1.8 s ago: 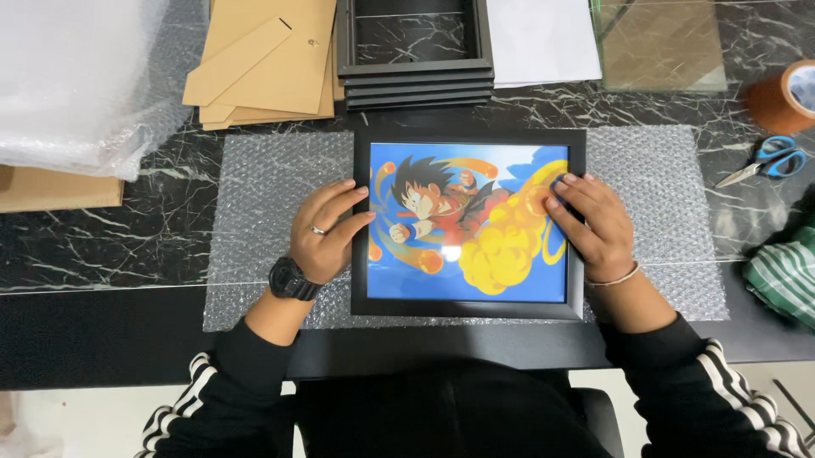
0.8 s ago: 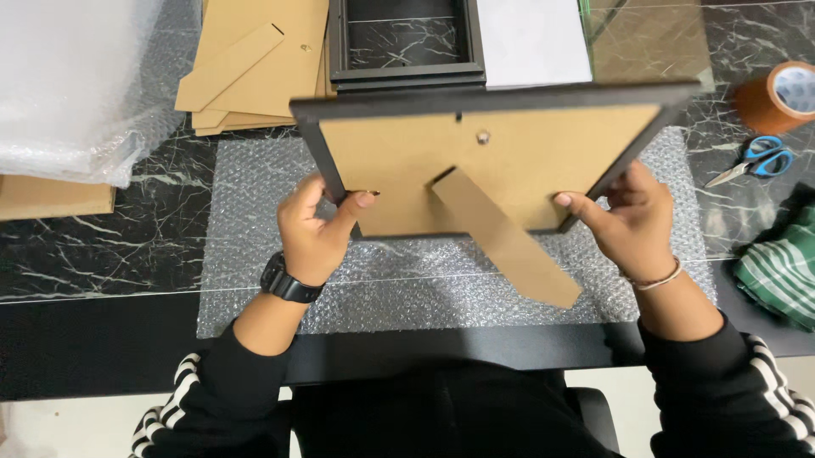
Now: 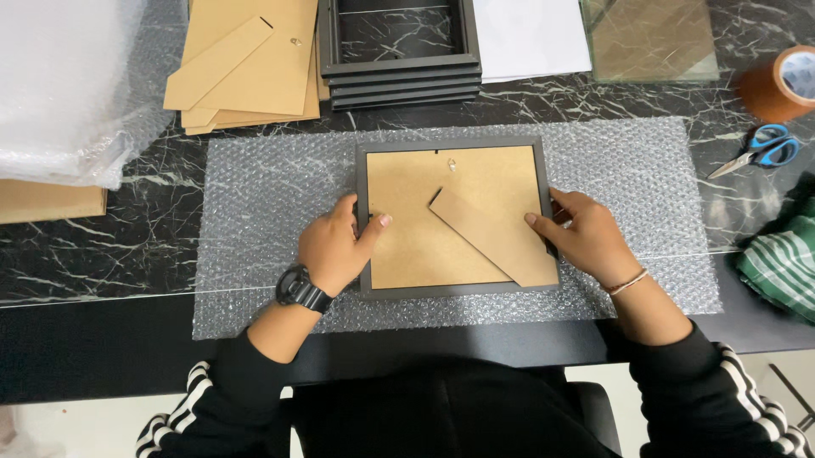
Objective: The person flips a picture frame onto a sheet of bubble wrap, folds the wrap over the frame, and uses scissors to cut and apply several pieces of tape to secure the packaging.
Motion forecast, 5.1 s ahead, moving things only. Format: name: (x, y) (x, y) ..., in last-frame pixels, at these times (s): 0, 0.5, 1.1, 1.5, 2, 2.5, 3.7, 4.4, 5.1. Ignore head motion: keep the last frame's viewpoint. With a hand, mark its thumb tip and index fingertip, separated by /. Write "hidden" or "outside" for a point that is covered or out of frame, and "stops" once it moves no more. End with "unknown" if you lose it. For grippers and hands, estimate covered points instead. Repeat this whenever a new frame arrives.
clear bubble wrap sheet: (452, 305) (452, 305) (452, 305) (469, 303) (456, 319) (519, 219) (526, 220) stops
left hand: (386, 220)/(356, 203) (388, 226)/(362, 205) (351, 238)/(325, 213) (259, 297)/(201, 295) (290, 287)/(277, 283) (512, 274)/(506, 262) (522, 290)/(523, 230) (522, 303)/(528, 270) (362, 253)/(344, 251)
right hand: (526, 220)/(545, 192) (532, 221)/(555, 196) (533, 219)/(562, 185) (458, 286)/(488, 209) (459, 283)/(488, 207) (523, 266)/(539, 220) (548, 268)/(552, 235) (681, 237)/(710, 223) (687, 245)/(706, 256)

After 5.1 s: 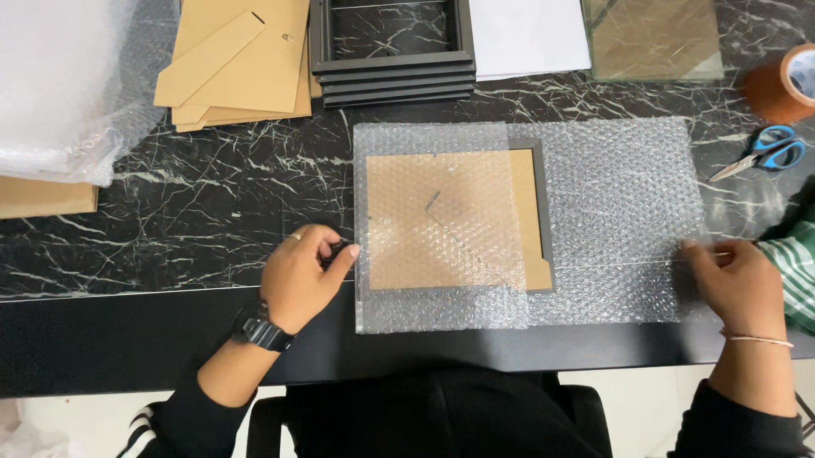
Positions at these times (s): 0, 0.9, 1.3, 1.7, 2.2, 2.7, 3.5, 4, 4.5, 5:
clear bubble wrap sheet: (525, 223) (523, 219) (525, 218) (523, 220) (527, 218) (521, 219) (457, 216) (442, 227) (446, 222) (442, 228)
left hand: (352, 249)/(334, 247) (389, 275)/(384, 246) (447, 315)/(454, 302) (444, 314)/(446, 310) (457, 313)/(467, 301) (496, 316)/(502, 264) (501, 304)/(511, 263) (441, 360)/(441, 328) (426, 332)/(428, 305) (412, 355)/(425, 286)
right hand: (688, 245)/(707, 257) (693, 239)/(703, 255) (694, 237)/(706, 261) (694, 241)/(707, 250) (696, 242)/(706, 253) (697, 240)/(692, 249) (495, 232)/(477, 203) (402, 257)/(394, 231) (400, 254)/(391, 233) (450, 323)/(419, 292)

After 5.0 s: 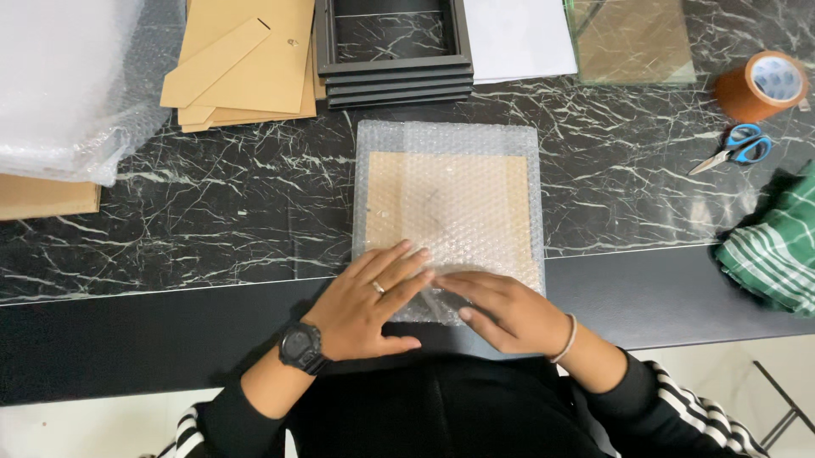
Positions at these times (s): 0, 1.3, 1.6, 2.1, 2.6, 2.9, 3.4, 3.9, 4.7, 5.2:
roll of brown packing tape: (762, 87) (762, 87) (762, 87) (762, 87) (758, 80) (757, 74) (593, 177) (593, 186) (594, 180) (573, 201)
blue-handled scissors: (732, 150) (732, 150) (732, 150) (732, 150) (732, 150) (732, 150) (732, 150) (732, 150) (690, 167) (691, 171)
left hand: (422, 344)/(434, 275) (409, 314)/(423, 298) (418, 317)/(432, 302) (429, 333)/(427, 302) (421, 313)/(424, 304) (419, 311)/(427, 295) (420, 311)/(427, 293) (424, 316)/(430, 295) (611, 220)/(608, 195) (550, 172)/(570, 170)
right hand: (461, 307)/(430, 280) (522, 315)/(513, 299) (523, 313)/(516, 301) (604, 229)/(609, 203) (724, 99)/(749, 93) (720, 102)/(747, 95) (585, 209)/(592, 203) (707, 161)/(706, 143) (682, 202)/(699, 190) (635, 209)/(604, 172)

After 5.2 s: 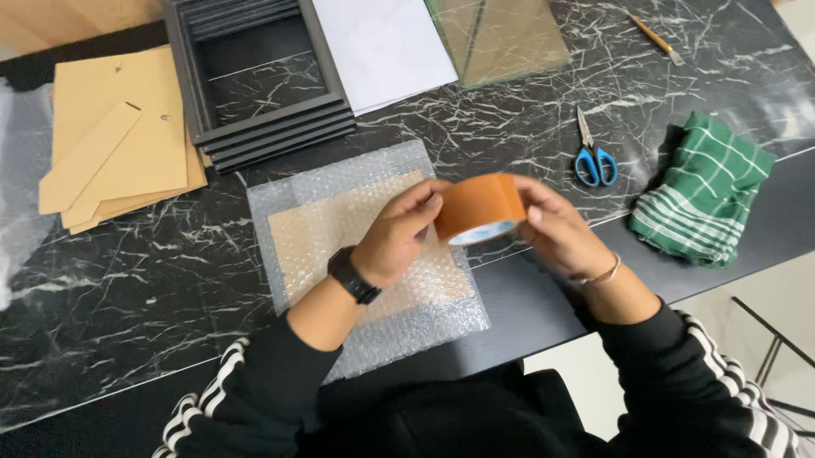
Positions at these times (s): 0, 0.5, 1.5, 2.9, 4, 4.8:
roll of brown packing tape: (480, 210) (387, 266) (378, 262) (392, 259) (402, 248) (404, 260)
left hand: (437, 195)/(458, 186) (352, 265)/(359, 230) (341, 262)/(331, 228) (348, 258)/(352, 246) (352, 257)/(357, 256) (361, 268)/(356, 268)
right hand: (527, 210)/(497, 177) (390, 285)/(389, 272) (389, 276)/(377, 264) (386, 284)/(374, 271) (385, 284)/(378, 266) (388, 294)/(390, 287)

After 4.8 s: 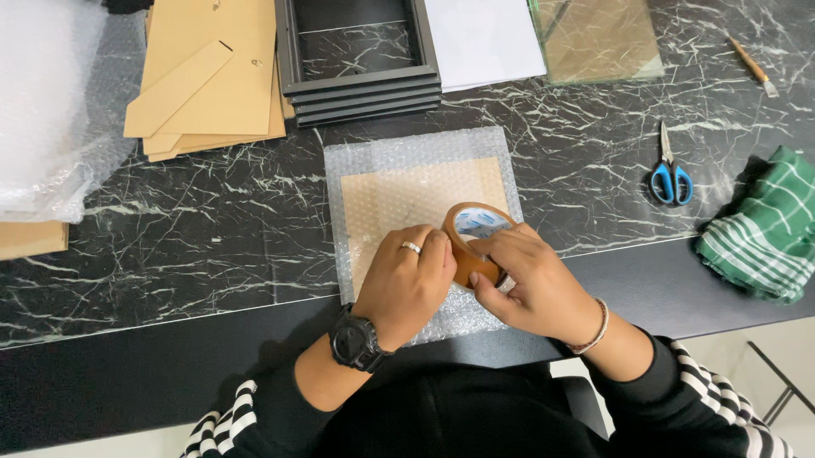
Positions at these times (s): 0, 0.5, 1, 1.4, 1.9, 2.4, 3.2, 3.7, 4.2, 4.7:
roll of brown packing tape: (480, 243) (481, 251) (485, 250) (485, 246) (487, 258) (486, 270) (481, 255) (473, 242) stops
left hand: (445, 242)/(440, 242) (460, 248)/(461, 232) (453, 244)/(462, 233) (454, 248)/(457, 239) (454, 251)/(448, 255) (467, 267)/(473, 254) (459, 250)/(468, 244) (448, 238)/(456, 226) (448, 237)/(453, 218) (449, 242)/(455, 219)
right hand: (474, 272)/(475, 265) (484, 280)/(476, 266) (485, 276)/(474, 264) (483, 276)/(475, 257) (490, 284)/(476, 267) (500, 290)/(488, 287) (497, 271)/(484, 263) (489, 253)/(474, 245) (487, 250)/(470, 242) (493, 246)/(470, 235)

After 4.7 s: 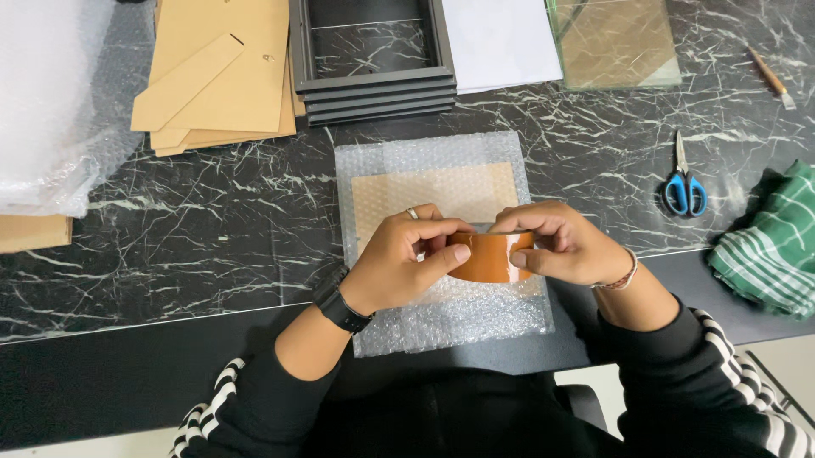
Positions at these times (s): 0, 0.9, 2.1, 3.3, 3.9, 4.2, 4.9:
roll of brown packing tape: (489, 253) (488, 231) (498, 262) (495, 252) stops
left hand: (468, 252)/(473, 229) (453, 231)/(452, 243) (469, 266)/(484, 246) (468, 263)/(479, 232) (467, 271)/(482, 232) (465, 271)/(478, 232) (477, 275)/(478, 232)
right hand: (510, 257)/(487, 245) (493, 254)/(477, 239) (515, 277)/(496, 267) (510, 259)/(490, 247) (512, 255)/(491, 241) stops

